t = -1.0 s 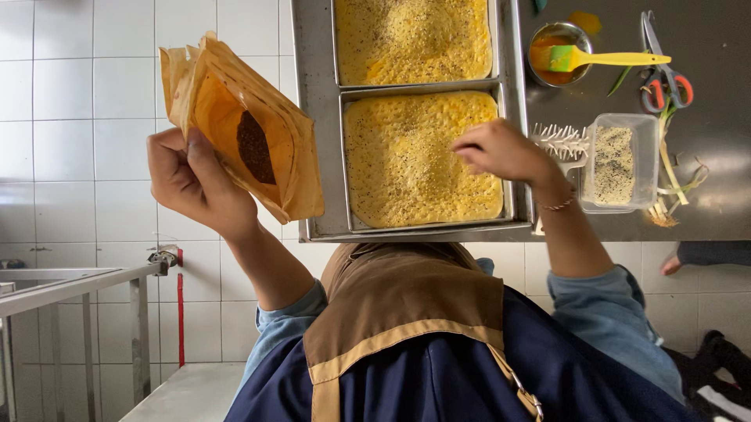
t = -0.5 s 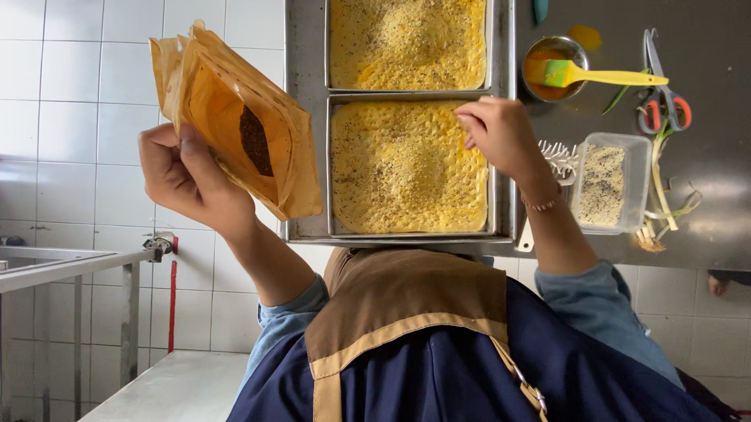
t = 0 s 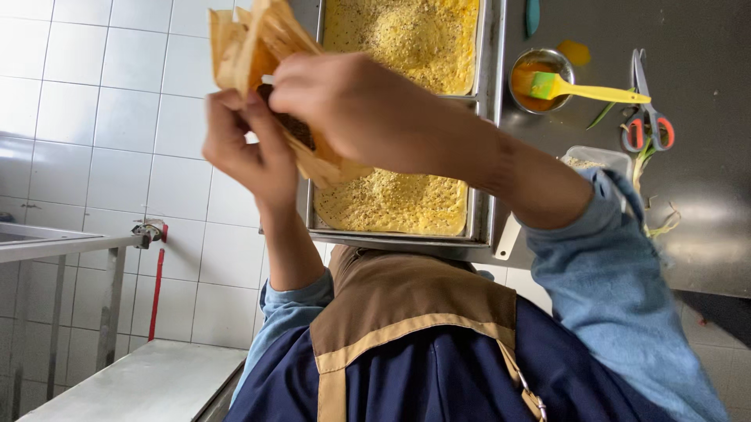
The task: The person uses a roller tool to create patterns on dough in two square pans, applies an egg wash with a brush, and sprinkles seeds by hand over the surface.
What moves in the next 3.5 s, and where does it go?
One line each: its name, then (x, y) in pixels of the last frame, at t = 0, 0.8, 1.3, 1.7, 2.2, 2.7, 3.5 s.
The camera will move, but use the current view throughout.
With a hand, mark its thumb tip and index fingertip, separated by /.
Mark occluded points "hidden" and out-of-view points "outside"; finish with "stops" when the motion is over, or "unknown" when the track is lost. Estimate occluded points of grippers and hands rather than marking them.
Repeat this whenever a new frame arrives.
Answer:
orange pouch of dark seeds: (272, 80) (323, 65) (283, 79) (284, 88) (283, 87) (295, 80) outside
left hand: (241, 92)/(253, 110) (280, 56)/(285, 78) (234, 65)/(246, 90) (233, 78)/(245, 105) (230, 80)/(242, 104) (244, 68)/(255, 88) outside
right hand: (332, 113)/(313, 107) (370, 61)/(366, 58) (435, 122)/(435, 128) (432, 191)/(435, 197) (396, 147)/(398, 155) (442, 52)/(430, 54) outside

